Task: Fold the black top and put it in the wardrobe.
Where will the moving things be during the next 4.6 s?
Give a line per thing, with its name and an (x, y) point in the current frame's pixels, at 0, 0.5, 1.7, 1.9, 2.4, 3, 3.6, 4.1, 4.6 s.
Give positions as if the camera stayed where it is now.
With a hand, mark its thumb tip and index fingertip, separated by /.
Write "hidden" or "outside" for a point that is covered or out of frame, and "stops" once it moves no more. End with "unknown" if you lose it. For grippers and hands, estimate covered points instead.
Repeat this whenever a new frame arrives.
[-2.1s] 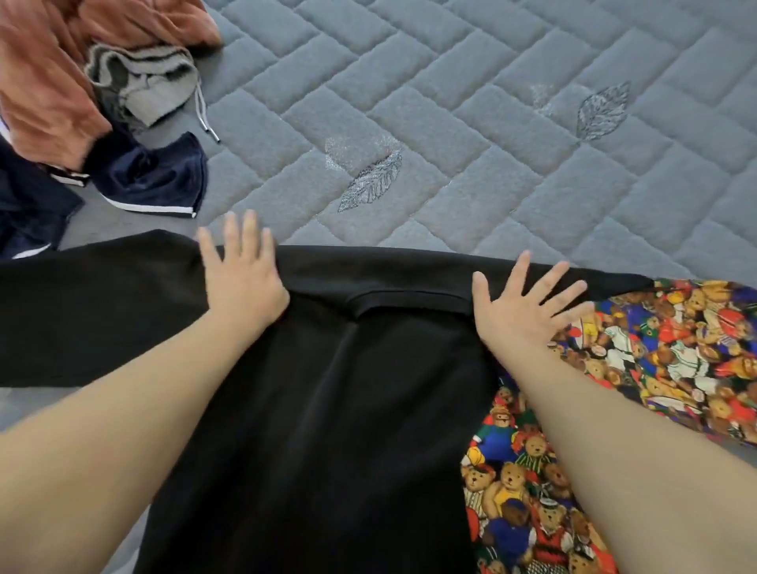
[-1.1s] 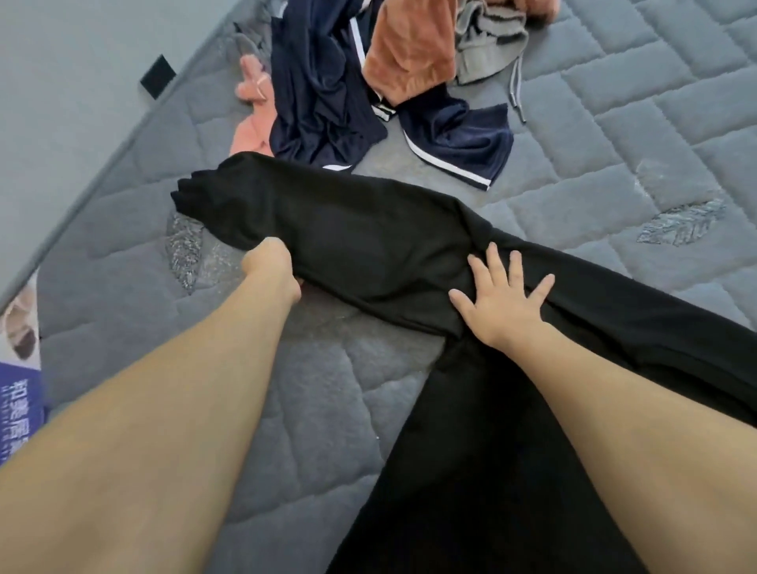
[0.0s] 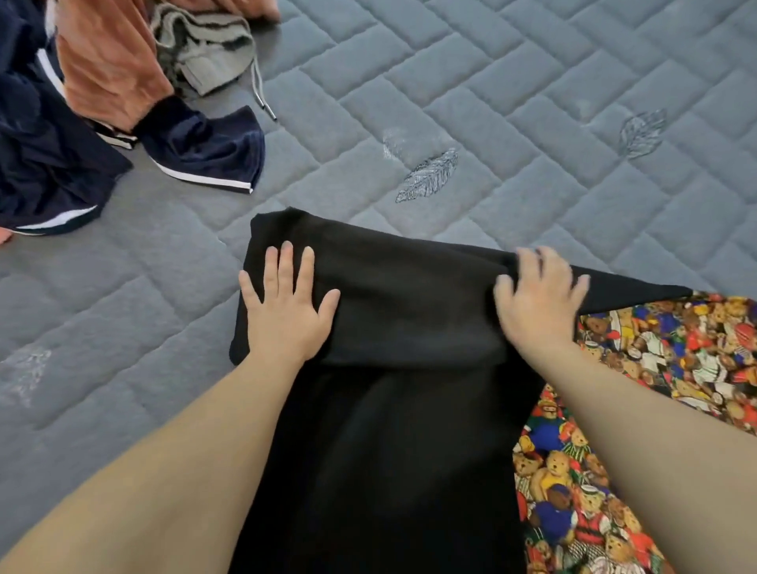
black top with teddy bear print: (420, 402) (406, 392) (649, 378) (700, 380) (712, 424) (481, 482) (458, 426) (442, 402) (438, 381)
left hand: (331, 289)/(303, 249) (326, 301)/(301, 255) outside outside outside (363, 353)/(379, 350) (366, 293)/(353, 286) (396, 269)/(385, 237) (370, 286)/(352, 248)
right hand: (509, 285)/(521, 258) (478, 298)/(498, 265) outside outside outside (539, 304)/(545, 315) (535, 315)/(557, 286) (515, 277)/(542, 253) (507, 287)/(529, 261)

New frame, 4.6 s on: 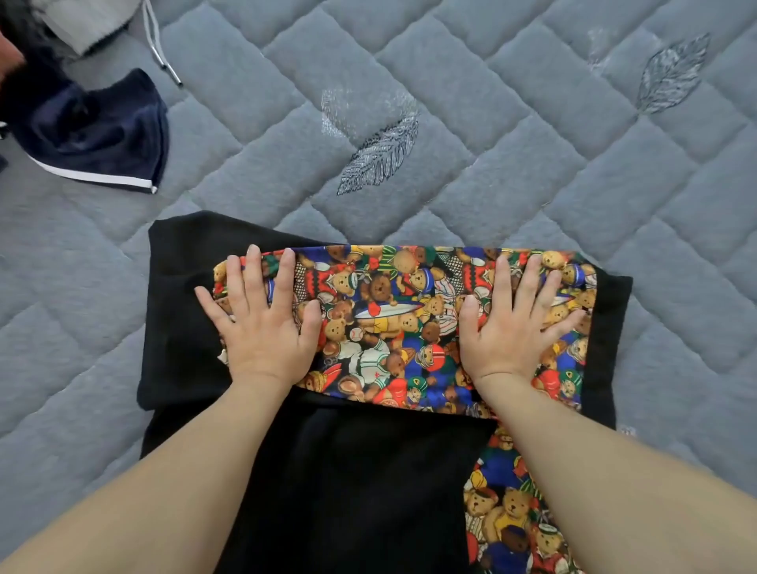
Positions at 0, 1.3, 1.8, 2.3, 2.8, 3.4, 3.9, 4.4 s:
black top with teddy bear print: (384, 414) (385, 467) (368, 495) outside (398, 420) (401, 356) (377, 377) (224, 463)
left hand: (308, 300)/(284, 255) (313, 370)/(288, 320) outside outside (143, 394)/(116, 367) (146, 252)/(132, 257) (178, 373)/(171, 368) (7, 452)/(33, 431)
right hand: (474, 296)/(504, 261) (513, 421)/(551, 384) outside outside (639, 384)/(641, 384) (634, 274)/(642, 283) (263, 280)/(301, 234) (60, 329)/(69, 292)

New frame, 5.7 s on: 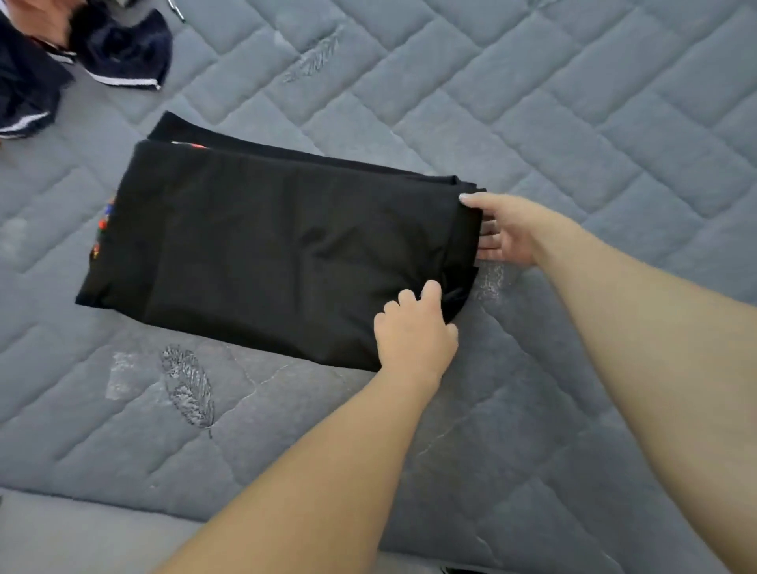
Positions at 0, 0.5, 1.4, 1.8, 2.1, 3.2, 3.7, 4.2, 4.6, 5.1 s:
black top with teddy bear print: (290, 243) (155, 219) (196, 228) (189, 237) (191, 237) outside hidden hidden hidden hidden
left hand: (445, 320)/(429, 301) (122, 239)/(156, 221) (120, 176)/(133, 186) (122, 230)/(112, 224) (125, 253)/(119, 243) outside unknown
right hand: (456, 202)/(458, 218) (149, 75)/(192, 108) (140, 145)/(202, 122) (119, 156)/(168, 151) (121, 149)/(176, 148) unknown

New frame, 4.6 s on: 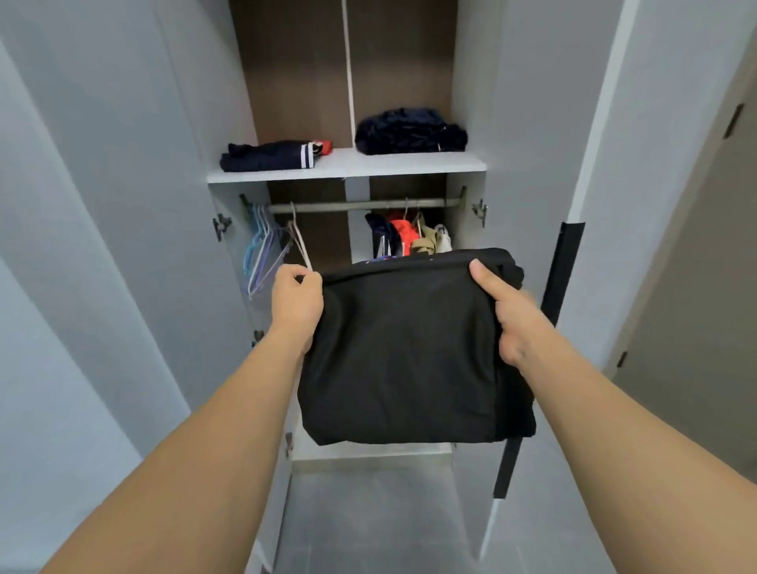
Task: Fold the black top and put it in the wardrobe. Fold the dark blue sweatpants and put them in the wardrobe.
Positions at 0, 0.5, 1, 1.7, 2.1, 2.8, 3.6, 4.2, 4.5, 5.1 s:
black top with teddy bear print: (408, 353) (323, 253) (356, 114) (410, 172) (411, 171) (404, 158) (409, 145) (407, 152) (416, 140) (375, 134)
left hand: (311, 282)/(313, 284) (255, 207)/(249, 221) (291, 58)/(286, 74) (366, 153)/(358, 152) (365, 153)/(355, 154) (385, 132)/(372, 125) (414, 161)/(414, 145) (405, 133)/(397, 137) (409, 120)/(404, 112) (446, 151)/(448, 144)
right hand: (465, 262)/(467, 276) (351, 164)/(368, 191) (398, 38)/(391, 48) (443, 139)/(454, 141) (449, 137)/(455, 134) (423, 136)/(431, 141) (435, 142)/(438, 144) (433, 125)/(441, 131) (439, 120)/(447, 118) (475, 154)/(489, 132)

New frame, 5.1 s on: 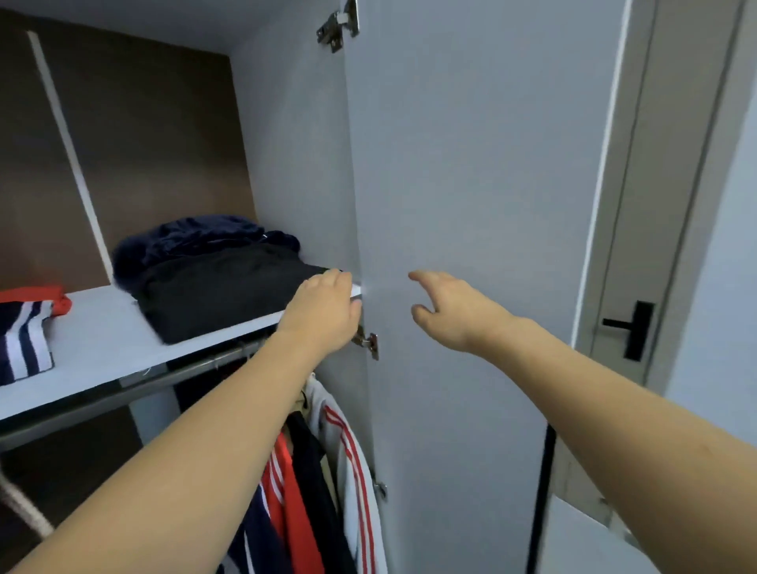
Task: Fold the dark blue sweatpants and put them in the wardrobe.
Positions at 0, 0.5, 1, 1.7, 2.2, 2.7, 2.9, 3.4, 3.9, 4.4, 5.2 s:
left hand: (355, 298)/(345, 285) outside outside unknown
right hand: (417, 302)/(413, 267) outside outside unknown

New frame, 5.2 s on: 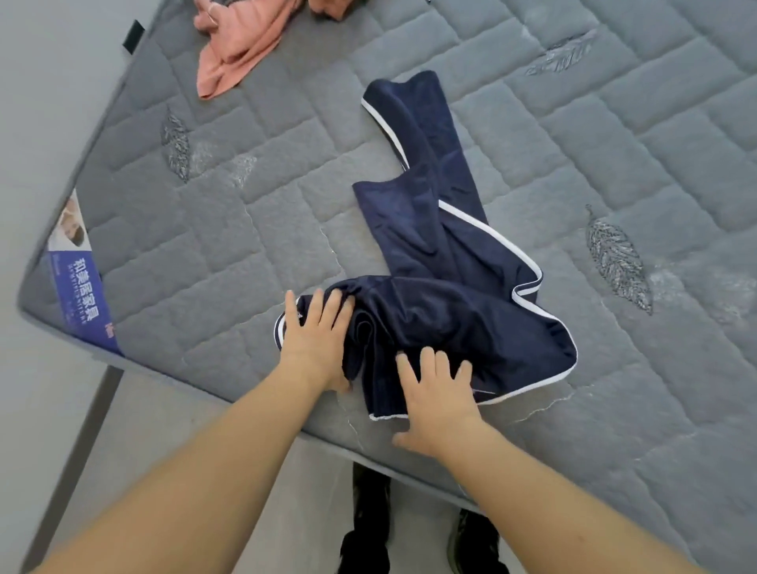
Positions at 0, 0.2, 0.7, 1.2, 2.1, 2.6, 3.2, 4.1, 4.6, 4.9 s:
dark blue sweatpants with white stripes: (450, 296) (440, 297) (197, 391) hidden hidden hidden hidden hidden hidden hidden
left hand: (352, 379)/(345, 295) (347, 356)/(345, 305) (9, 322)/(24, 314) unknown
right hand: (395, 430)/(404, 350) (409, 417)/(406, 347) (185, 280)/(164, 270) unknown

